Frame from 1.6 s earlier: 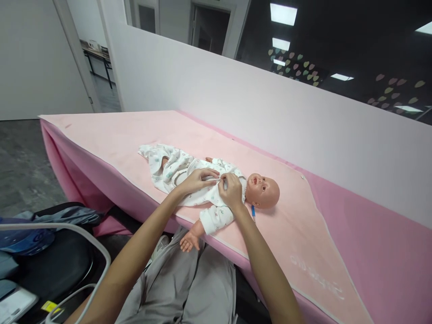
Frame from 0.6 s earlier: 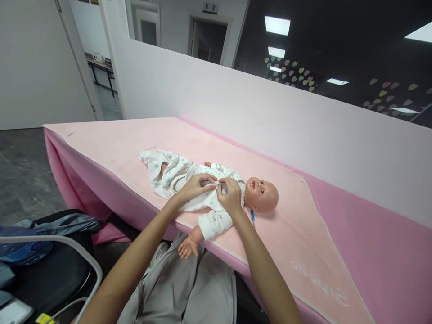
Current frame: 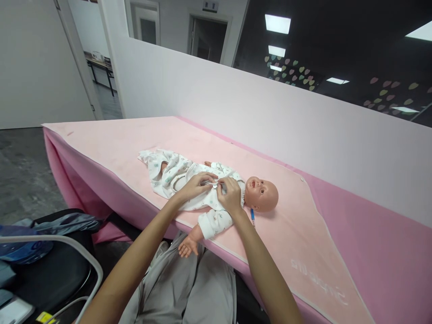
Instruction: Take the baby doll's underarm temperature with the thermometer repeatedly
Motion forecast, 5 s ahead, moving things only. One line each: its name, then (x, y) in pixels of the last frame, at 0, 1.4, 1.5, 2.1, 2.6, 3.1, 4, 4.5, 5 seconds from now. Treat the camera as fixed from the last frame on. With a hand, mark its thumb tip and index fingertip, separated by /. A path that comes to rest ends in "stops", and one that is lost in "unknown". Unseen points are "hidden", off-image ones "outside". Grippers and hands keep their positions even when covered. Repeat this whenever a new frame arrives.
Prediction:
thermometer with blue cap: (253, 222) (253, 222) (253, 222) (253, 222) (253, 222) (253, 222) (253, 222) (253, 222) (261, 226)
left hand: (215, 186)/(217, 185) (198, 188)/(202, 183) (197, 187)/(203, 183) (195, 184)/(199, 182) (200, 187)/(201, 185) (196, 187)/(201, 186) (196, 185)/(199, 184) (199, 186)/(200, 185) (199, 190)/(201, 181)
right hand: (221, 184)/(217, 185) (209, 185)/(207, 186) (210, 184)/(207, 186) (209, 187)/(204, 188) (209, 189)/(202, 189) (208, 188)/(201, 187) (211, 186)/(207, 185) (209, 187)/(205, 186) (245, 212)/(241, 206)

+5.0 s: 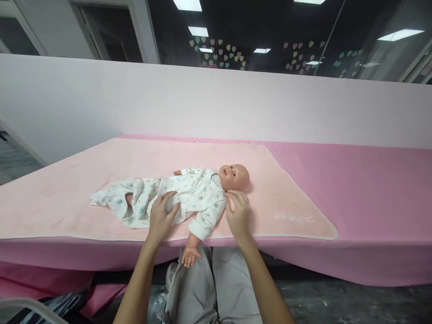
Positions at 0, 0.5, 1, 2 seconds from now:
thermometer with blue cap: (244, 204) (250, 203) (238, 195) (222, 138)
right hand: (227, 199)/(222, 196) (256, 202)/(255, 205) (233, 188)/(232, 199) (201, 147)/(204, 149)

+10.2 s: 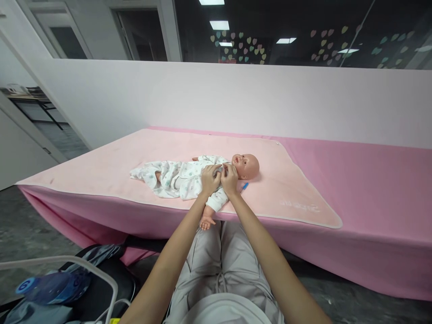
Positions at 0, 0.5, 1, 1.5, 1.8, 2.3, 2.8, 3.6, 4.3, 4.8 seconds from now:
left hand: (219, 170)/(222, 166) (220, 170)/(222, 166) (219, 170)/(220, 166) (210, 170)/(213, 166) (204, 173)/(210, 172) (204, 175)/(207, 174) stops

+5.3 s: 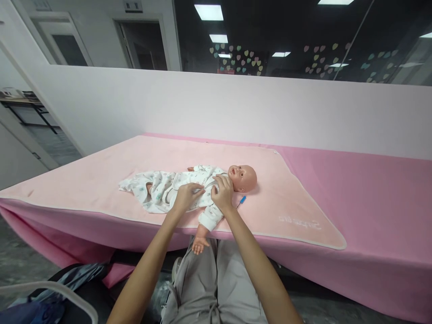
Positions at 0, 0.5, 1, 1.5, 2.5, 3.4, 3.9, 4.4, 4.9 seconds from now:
thermometer with blue cap: (240, 204) (240, 204) (240, 204) (240, 204) (240, 204) (240, 204) (240, 204) (239, 205) (241, 189)
left hand: (204, 190)/(204, 189) (203, 188)/(203, 186) (199, 186)/(201, 187) (202, 186)/(204, 185) (200, 186)/(202, 183) (187, 187)/(188, 189) (185, 189)/(186, 190) (217, 180)/(218, 176) (209, 164)/(211, 167)
right hand: (215, 186)/(212, 180) (212, 188)/(209, 187) (211, 190)/(208, 188) (211, 188)/(209, 188) (213, 187)/(211, 189) (214, 185)/(211, 186) (214, 186)/(211, 188) (233, 216)/(233, 214) (249, 191)/(246, 190)

